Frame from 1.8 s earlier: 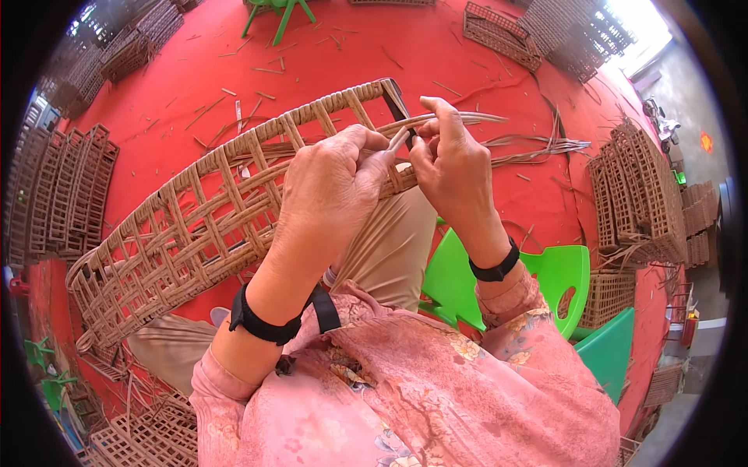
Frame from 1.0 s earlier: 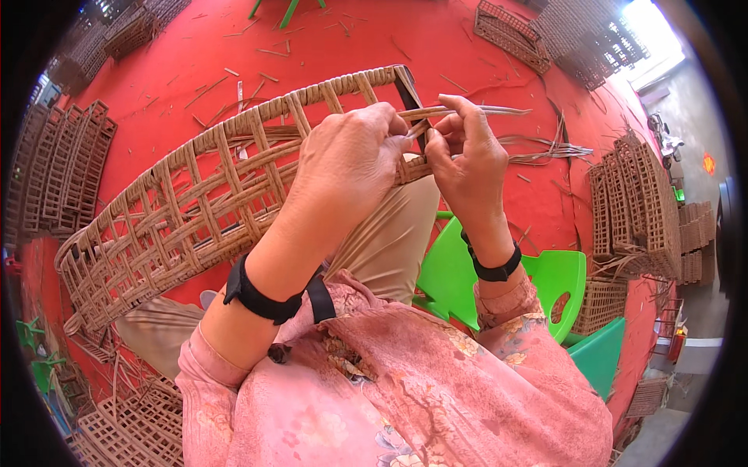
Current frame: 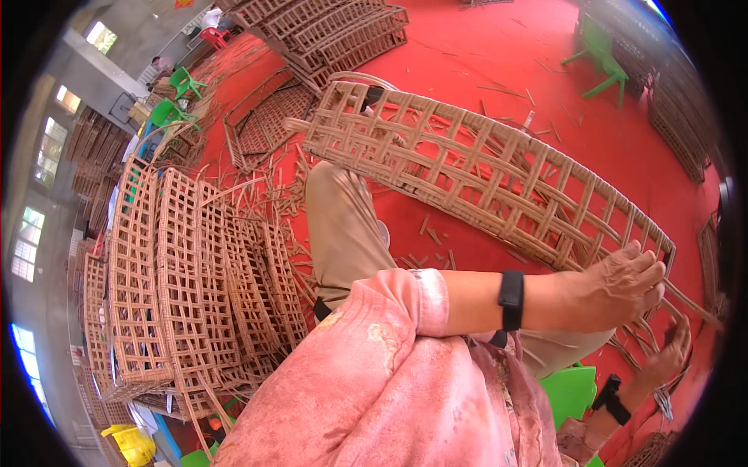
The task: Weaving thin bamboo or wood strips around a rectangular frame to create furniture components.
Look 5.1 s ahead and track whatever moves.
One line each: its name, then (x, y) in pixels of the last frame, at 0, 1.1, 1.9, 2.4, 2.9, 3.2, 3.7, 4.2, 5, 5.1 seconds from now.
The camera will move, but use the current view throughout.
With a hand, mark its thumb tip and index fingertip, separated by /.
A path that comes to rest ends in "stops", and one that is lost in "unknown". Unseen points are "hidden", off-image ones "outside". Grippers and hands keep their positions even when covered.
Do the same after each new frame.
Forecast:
woven rectangular wicker basket frame: (491, 181) (512, 195) (474, 226) (474, 226) (474, 226) (474, 226) (461, 212) (464, 228) (463, 236) (465, 235)
long tan weaving strip: (684, 300) (382, 93) (554, 158) (395, 156) (386, 222) (383, 212) (314, 221) (425, 216) (436, 214) (440, 215)
left hand: (636, 303)/(647, 284) (328, 101)/(373, 112) (363, 132)/(393, 132) (225, 150)/(239, 145) (246, 189)/(256, 183) (273, 190)/(277, 190) (338, 221)/(341, 200) (346, 197)/(341, 203) (350, 194)/(353, 194) (356, 194)/(358, 195)
right hand: (673, 328)/(685, 314) (695, 280)/(689, 271) (479, 171)/(484, 120) (575, 213)/(579, 206) (516, 228)/(522, 227) (414, 221)/(422, 225) (369, 217)/(381, 213) (408, 190)/(407, 166) (403, 193)/(400, 172) (405, 191)/(401, 171)

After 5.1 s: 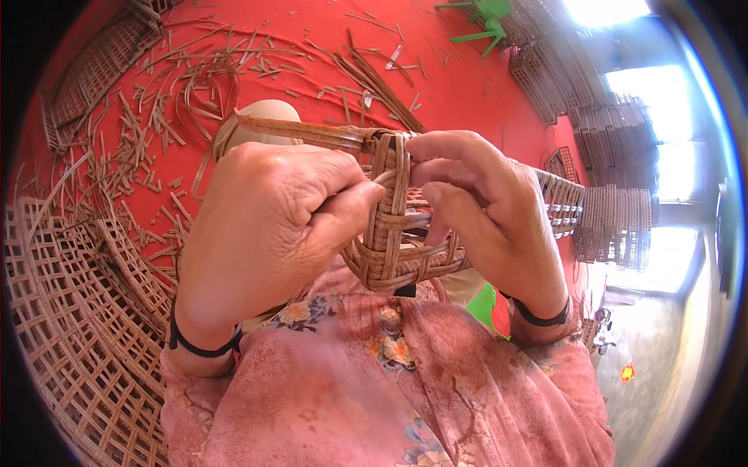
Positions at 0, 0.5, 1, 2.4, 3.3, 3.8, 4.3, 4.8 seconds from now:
woven rectangular wicker basket frame: (432, 208) (436, 208) (454, 212) (470, 213) (454, 210) (458, 215) (456, 211) (450, 208)
long tan weaving strip: (380, 179) (427, 165) (396, 179) (441, 175) (392, 156) (431, 149) (430, 157) (453, 157)
left hand: (346, 187)/(341, 186) (376, 144)/(370, 132) (422, 181)/(448, 149) (498, 232)/(495, 203) (459, 198)/(469, 184) (510, 176)/(513, 164) (510, 192)/(510, 178) (511, 194)/(514, 185)
right hand: (440, 187)/(420, 152) (481, 160)/(483, 126) (486, 191)/(478, 164) (543, 198)/(541, 167) (482, 213)/(486, 199) (526, 193)/(530, 171) (524, 208)/(520, 187) (522, 202)/(524, 184)

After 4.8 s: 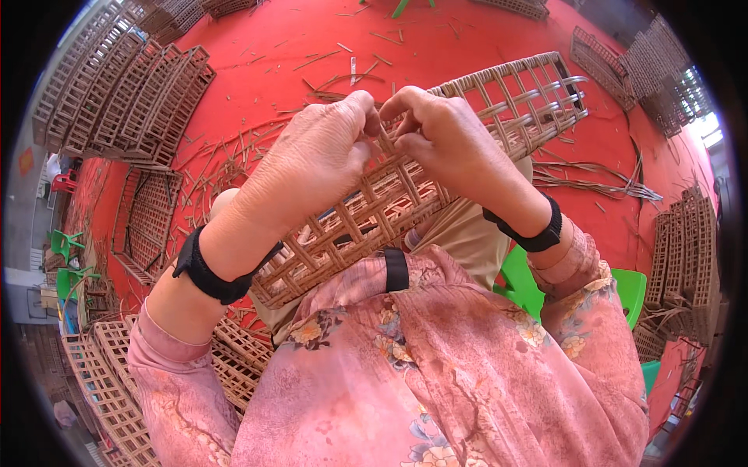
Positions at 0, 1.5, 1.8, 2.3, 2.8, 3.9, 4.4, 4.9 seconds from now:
woven rectangular wicker basket frame: (392, 181) (418, 168) (420, 168) (422, 169) (414, 177) (394, 198) (341, 173) (379, 142)
long tan weaving strip: (383, 132) (451, 106) (503, 74) (457, 110) (460, 106) (223, 310) (389, 133) (395, 114)
left hand: (363, 141)/(364, 130) (441, 92)/(438, 82) (489, 86)/(487, 93) (471, 104)/(463, 95) (468, 113)/(470, 96) (327, 288)/(270, 264) (246, 247)/(232, 220) (194, 214)/(188, 194)
right hand: (406, 131)/(395, 112) (500, 87)/(490, 66) (538, 64)/(537, 40) (491, 101)/(484, 94) (487, 92)/(489, 81) (549, 67)/(546, 53) (639, 86)/(642, 77) (598, 106)/(590, 98)

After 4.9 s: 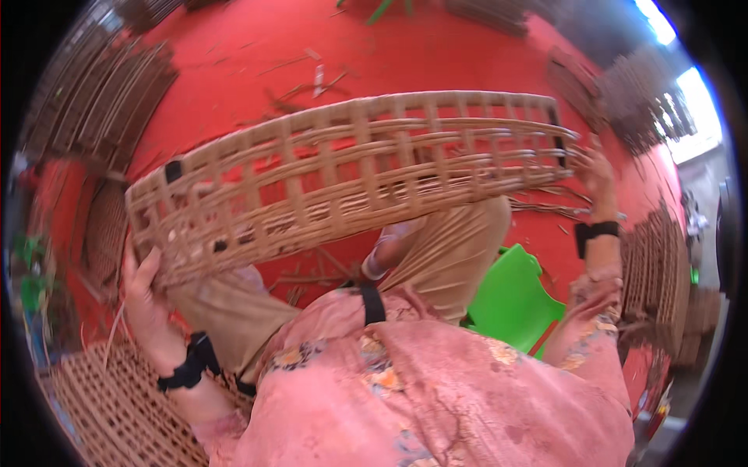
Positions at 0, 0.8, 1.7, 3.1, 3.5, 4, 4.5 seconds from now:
woven rectangular wicker basket frame: (356, 175) (295, 166) (296, 194) (281, 209) (273, 211) (273, 211) (288, 197)
long tan weaving strip: (374, 131) (336, 127) (419, 167) (198, 227) (131, 250) (311, 169) (329, 169)
left hand: (150, 249)/(144, 220) (108, 194)/(115, 182) (330, 174)/(330, 157) (76, 267)/(93, 264) unknown
right hand: (590, 146)/(582, 136) (528, 106)/(503, 111) (517, 202)/(512, 210) (447, 163)/(431, 153) (299, 231)/(277, 182) (310, 279)/(285, 259) (366, 165)/(370, 152)

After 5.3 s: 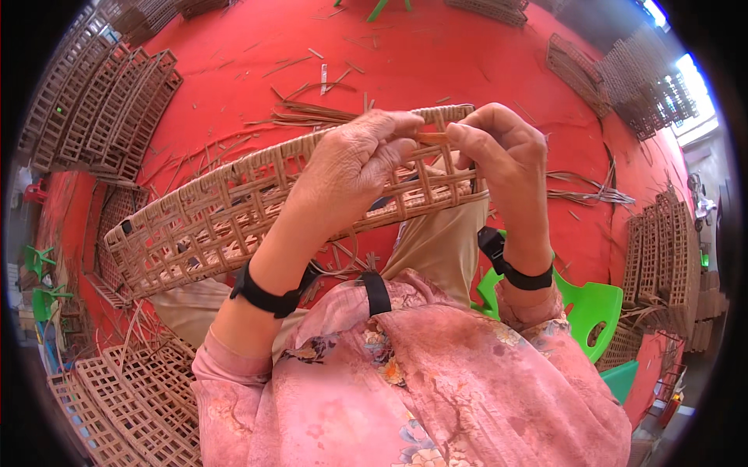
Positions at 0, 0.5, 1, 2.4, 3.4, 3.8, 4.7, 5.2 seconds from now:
woven rectangular wicker basket frame: (298, 193) (308, 187) (318, 180) (300, 196) (279, 207) (286, 197) (287, 202) (300, 193)
long tan weaving strip: (430, 138) (394, 143) (466, 138) (480, 128) (528, 126) (492, 126) (499, 113) (512, 114)
left hand: (397, 141)/(403, 125) (381, 146)/(375, 134) (442, 129)/(442, 111) (466, 130)/(464, 123) (317, 183)/(304, 142) (293, 177)/(301, 129) (307, 158)/(310, 130) (309, 164)/(316, 134)
right hand: (454, 127)/(457, 132) (418, 148)/(413, 122) (488, 139)/(500, 110) (478, 124)/(471, 132) (596, 124)/(591, 122) (522, 116)/(504, 109) (496, 106)/(489, 118) (495, 101)/(487, 110)

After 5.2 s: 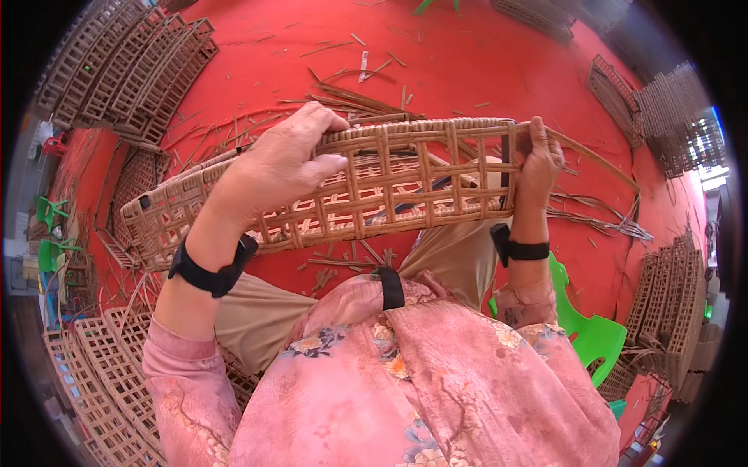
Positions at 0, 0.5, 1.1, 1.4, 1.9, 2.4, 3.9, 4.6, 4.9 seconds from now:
woven rectangular wicker basket frame: (327, 187) (337, 186) (340, 180) (346, 178) (320, 187) (361, 143) (348, 181) (336, 190) (317, 189)
long tan weaving strip: (549, 134) (552, 131) (553, 135) (553, 133) (532, 133) (580, 100) hidden hidden hidden
left hand: (339, 158)/(350, 128) (393, 140)/(402, 115) (426, 134)/(431, 115) (425, 128)/(430, 107) (477, 132)/(462, 122) (284, 140)/(277, 104) (249, 174)/(252, 136) (226, 177)/(234, 145) (192, 173)/(197, 150)
right hand: (535, 119)/(525, 126) (532, 115)/(521, 122) (530, 117)/(516, 124) (531, 116)/(516, 122) (521, 121)/(493, 127) (564, 91)/(550, 103) (329, 140)/(314, 113) (315, 137)/(308, 128) (266, 152)/(259, 131)

